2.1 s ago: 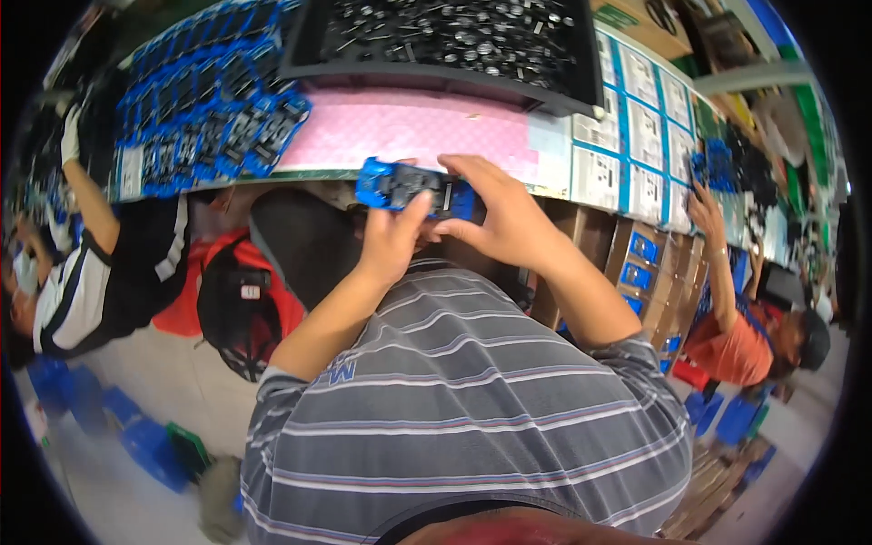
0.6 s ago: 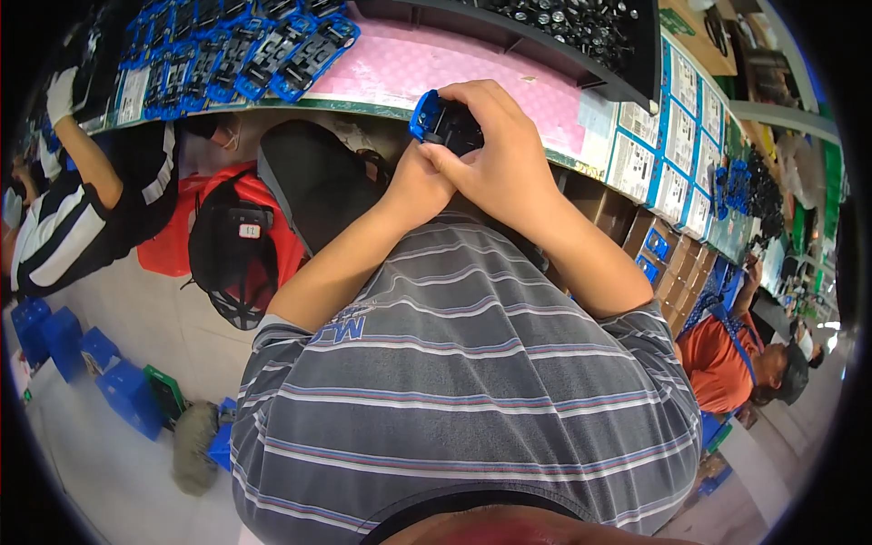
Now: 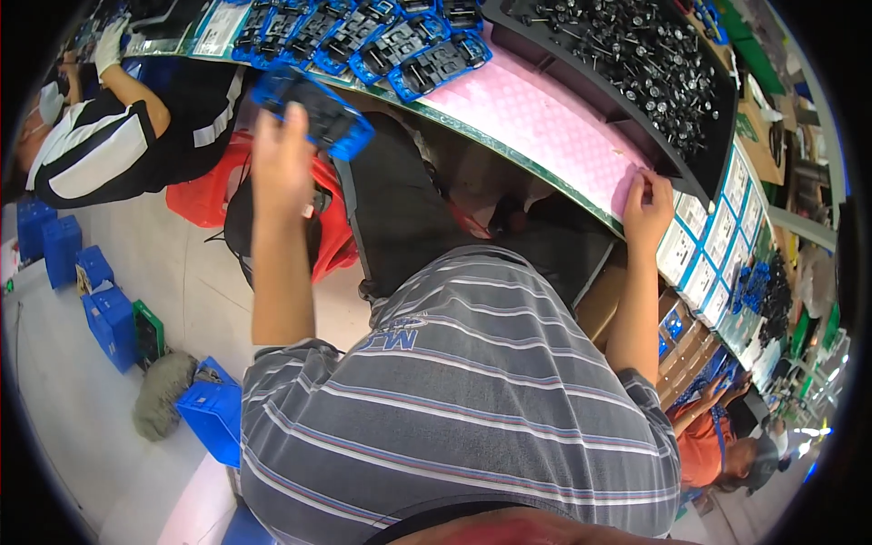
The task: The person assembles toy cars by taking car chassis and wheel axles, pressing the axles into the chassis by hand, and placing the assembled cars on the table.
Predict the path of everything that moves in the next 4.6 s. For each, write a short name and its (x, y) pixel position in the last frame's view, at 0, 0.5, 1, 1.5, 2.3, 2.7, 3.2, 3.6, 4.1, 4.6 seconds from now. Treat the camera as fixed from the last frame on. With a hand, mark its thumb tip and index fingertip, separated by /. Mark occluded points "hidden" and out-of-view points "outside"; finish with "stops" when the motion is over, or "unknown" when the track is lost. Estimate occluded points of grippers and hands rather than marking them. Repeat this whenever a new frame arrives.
blue toy car chassis: (312, 112) (211, 41) (242, 26) (242, 26) (242, 26) (242, 26) hidden hidden hidden hidden
blue toy car chassis: hidden hidden hidden (740, 271) (569, 185) (534, 181) (540, 181) (552, 183) (544, 183) (550, 175)
axle with black wheels: hidden hidden hidden hidden hidden hidden (691, 153) (589, 202) (576, 198) hidden
axle with black wheels: hidden hidden hidden hidden hidden hidden hidden hidden (681, 127) (562, 168)
left hand: (296, 105)/(300, 90) (213, 35)/(208, 40) (206, 47)/(195, 40) (353, 150)/(349, 145) (587, 214)/(593, 180) (556, 209)/(554, 175) (555, 210)/(559, 193) (566, 211)/(570, 180) (555, 213)/(560, 175) (550, 211)/(552, 184)
right hand: (638, 173)/(644, 168) (635, 172)/(638, 166) (627, 181)/(633, 175) (730, 282)/(748, 282) (700, 155)/(705, 161) (679, 131)/(681, 134) (685, 159)/(693, 151) (586, 224)/(607, 197) (679, 133)/(685, 128) (562, 196)/(588, 162)

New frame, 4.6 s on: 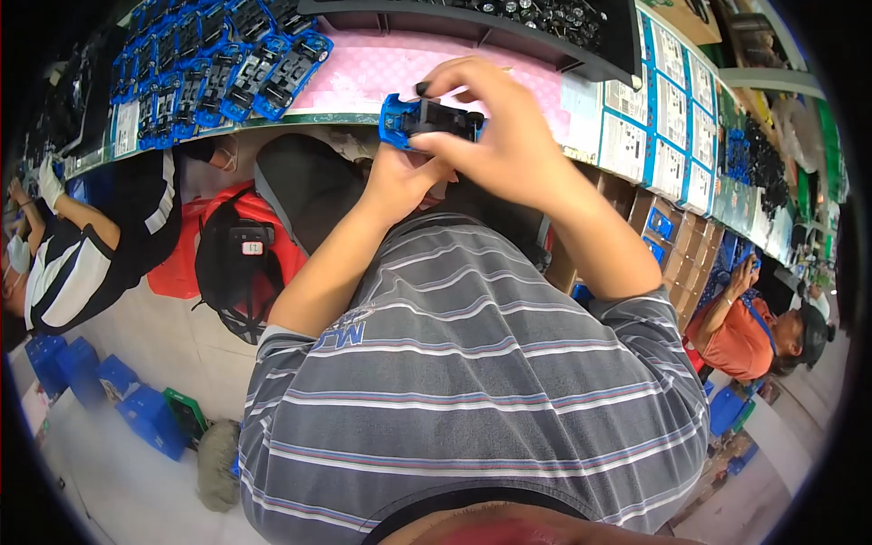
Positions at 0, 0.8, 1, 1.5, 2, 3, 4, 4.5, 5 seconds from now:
blue toy car chassis: (433, 123) (197, 157) (129, 163) (137, 127) (146, 112) stops
blue toy car chassis: hidden hidden hidden hidden hidden (710, 165) (441, 158) (444, 165) (440, 177)
left hand: (453, 157)/(447, 130) (177, 168)/(177, 144) (117, 166)/(125, 154) (129, 121)/(134, 116) (134, 116)/(116, 119) (408, 156)/(409, 150) (442, 150)/(451, 128) (446, 157)/(456, 135) (449, 174)/(454, 149)
right hand: (435, 137)/(445, 91) (525, 74)/(526, 66) (520, 73)/(520, 66) (521, 74)/(522, 67) (529, 94)/(531, 82) (699, 175)/(713, 183) (487, 169)/(477, 148) (490, 175)/(476, 156) (490, 187)/(474, 167)

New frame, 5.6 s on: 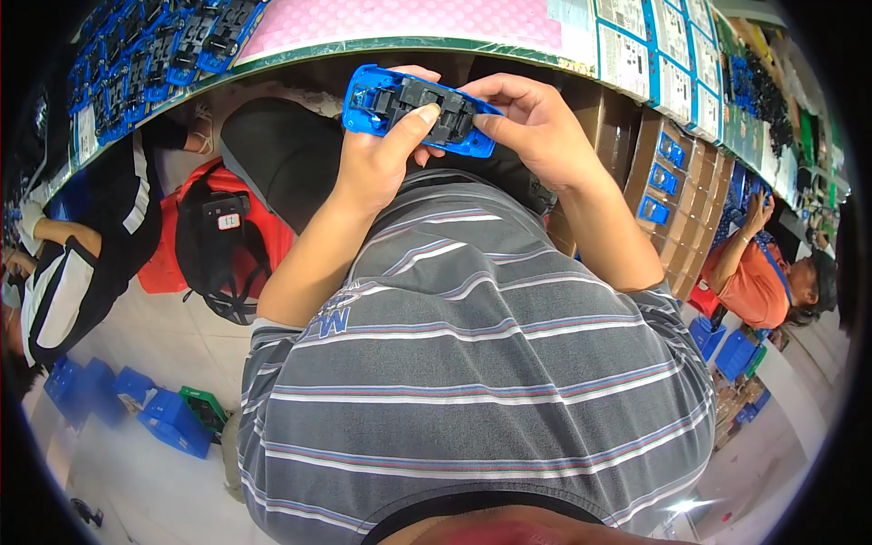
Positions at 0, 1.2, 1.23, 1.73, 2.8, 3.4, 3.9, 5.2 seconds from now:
blue toy car chassis: (420, 110) (419, 117) (421, 117) (413, 108) (412, 110) (417, 106) (400, 105) (433, 105)
left hand: (434, 106)/(433, 79) (430, 104)/(432, 86) (431, 105)/(433, 87) (433, 100)/(435, 82) (431, 105)/(427, 81) (438, 106)/(432, 81) (412, 99)/(413, 78) (453, 109)/(428, 54)
right hand: (481, 120)/(459, 99) (483, 141)/(474, 116) (482, 139)/(475, 117) (476, 116)/(474, 105) (473, 124)/(453, 106) (470, 122)/(452, 104) (463, 95)/(439, 90) (498, 117)/(480, 81)

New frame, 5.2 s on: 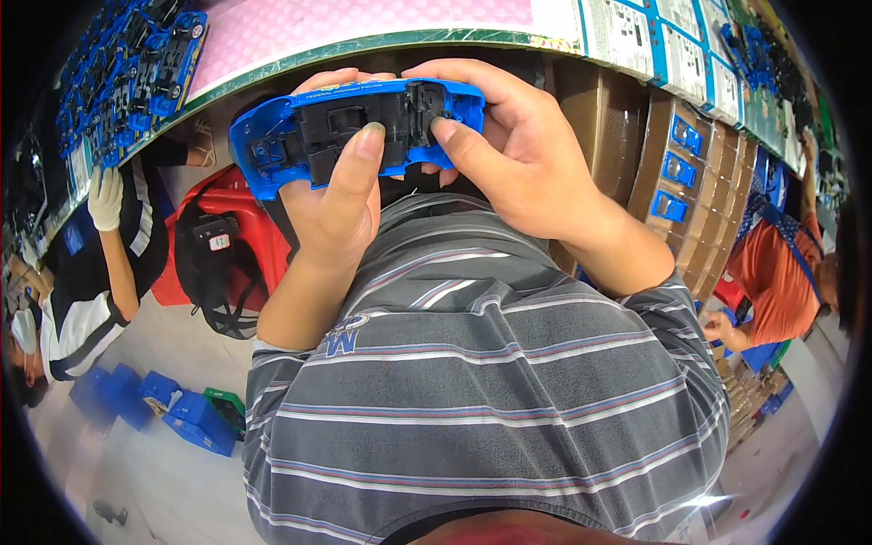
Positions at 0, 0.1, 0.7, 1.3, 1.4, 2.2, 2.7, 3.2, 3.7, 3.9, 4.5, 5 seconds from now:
blue toy car chassis: (357, 131) (352, 139) (344, 150) (370, 124) (380, 117) (336, 94) (345, 90) (348, 101) (331, 116) (346, 109) (356, 113) (348, 112)
axle with black wheels: hidden hidden hidden hidden hidden outside outside (391, 101) (370, 108) (386, 106) (397, 113) (389, 111)
left hand: (375, 134)/(347, 70) (373, 140)/(340, 76) (360, 149)/(335, 90) (385, 124)/(369, 85) (394, 117)/(382, 83) (335, 92)/(347, 66) (346, 86)/(360, 76) (362, 97)/(365, 86) (334, 116)/(342, 99) (346, 108)/(352, 94) (359, 113)/(363, 105) (353, 109)/(362, 107)
right hand: (439, 131)/(415, 89) (436, 135)/(409, 92) (425, 141)/(400, 107) (433, 133)/(414, 100) (437, 128)/(421, 95) outside outside (384, 142)/(351, 40) outside outside outside outside

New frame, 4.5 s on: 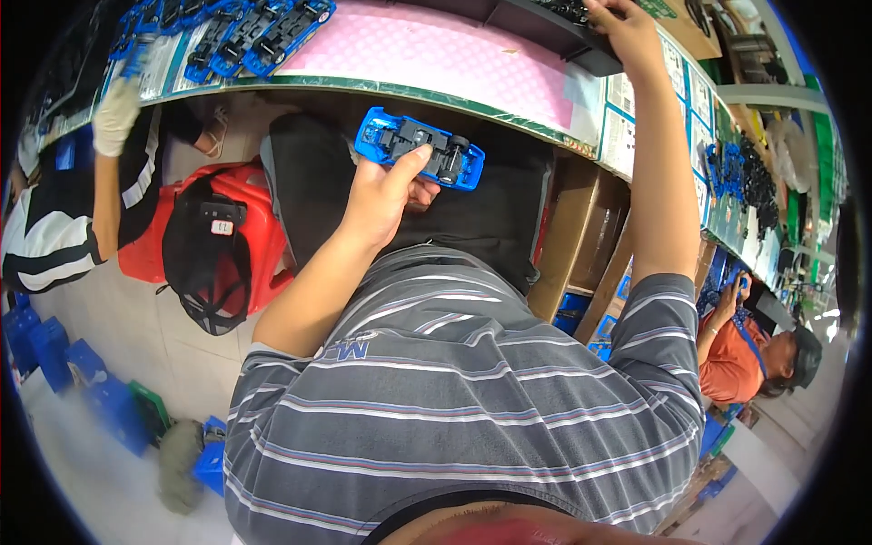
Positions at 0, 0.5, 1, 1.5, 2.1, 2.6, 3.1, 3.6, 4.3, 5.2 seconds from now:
blue toy car chassis: (420, 149) (412, 145) (413, 147) (424, 148) (401, 144) (183, 129) (166, 71) (182, 65) hidden (180, 62)
blue toy car chassis: hidden hidden hidden hidden hidden hidden hidden hidden (700, 159) (504, 120)
axle with black wheels: hidden hidden (578, 5) (497, 71) (393, 143) hidden hidden hidden hidden hidden
left hand: (426, 149)/(424, 145) (422, 144)/(424, 146) (424, 147)/(425, 150) (436, 154)/(438, 154) (429, 176)/(427, 162) (173, 150)/(187, 132) (163, 65)/(174, 74) (169, 62)/(165, 65) (277, 140)/(275, 137) (518, 129)/(524, 121)
right hand: outside/(599, 8) outside/(619, 8) (578, 5)/(597, 8) (488, 100)/(505, 57) (397, 168)/(406, 98) (561, 73)/(566, 71) (554, 74)/(560, 75) (550, 74)/(556, 74) (693, 165)/(709, 164) (624, 104)/(635, 95)

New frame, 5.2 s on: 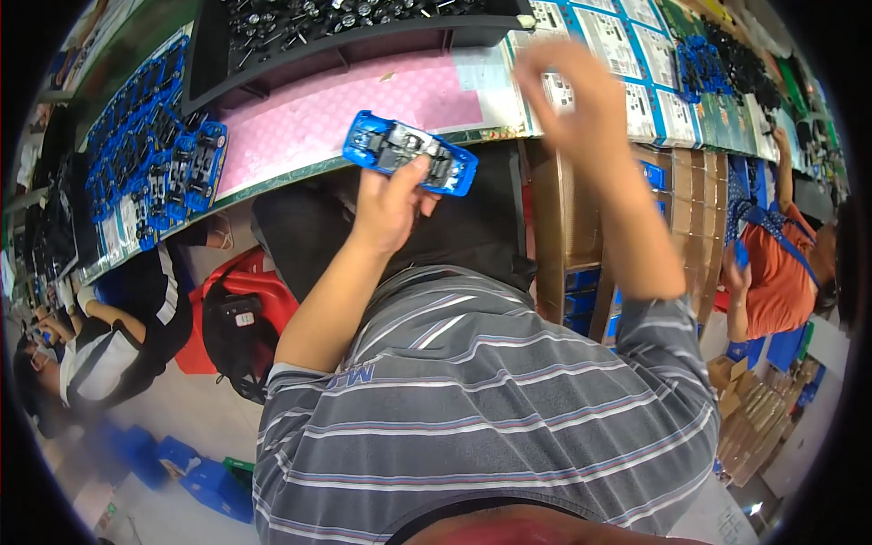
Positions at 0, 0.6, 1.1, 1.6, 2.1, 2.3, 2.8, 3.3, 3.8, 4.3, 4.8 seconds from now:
blue toy car chassis: (409, 153) (364, 185) (370, 169) (359, 175) (352, 176) (347, 186) (347, 190) (361, 189) (339, 204) (172, 267) (154, 204)
axle with black wheels: hidden hidden hidden hidden (384, 174) (383, 182) (382, 189) (399, 200) hidden hidden hidden
axle with black wheels: hidden hidden hidden hidden hidden hidden hidden (351, 166) (325, 210) hidden hidden
left hand: (424, 156)/(433, 141) (378, 187)/(376, 159) (380, 169)/(389, 152) (370, 176)/(377, 156) (365, 173)/(369, 153) (358, 183)/(365, 162) (359, 189)/(364, 168) (382, 192)/(387, 178) (384, 215)/(377, 190) (164, 272)/(168, 253) (142, 196)/(148, 191)
right hand: (522, 74)/(527, 56) outside outside outside (394, 200)/(389, 146) (437, 66)/(442, 31) outside (375, 190)/(365, 170) (334, 233)/(314, 171) (459, 65)/(467, 58) (453, 71)/(460, 61)

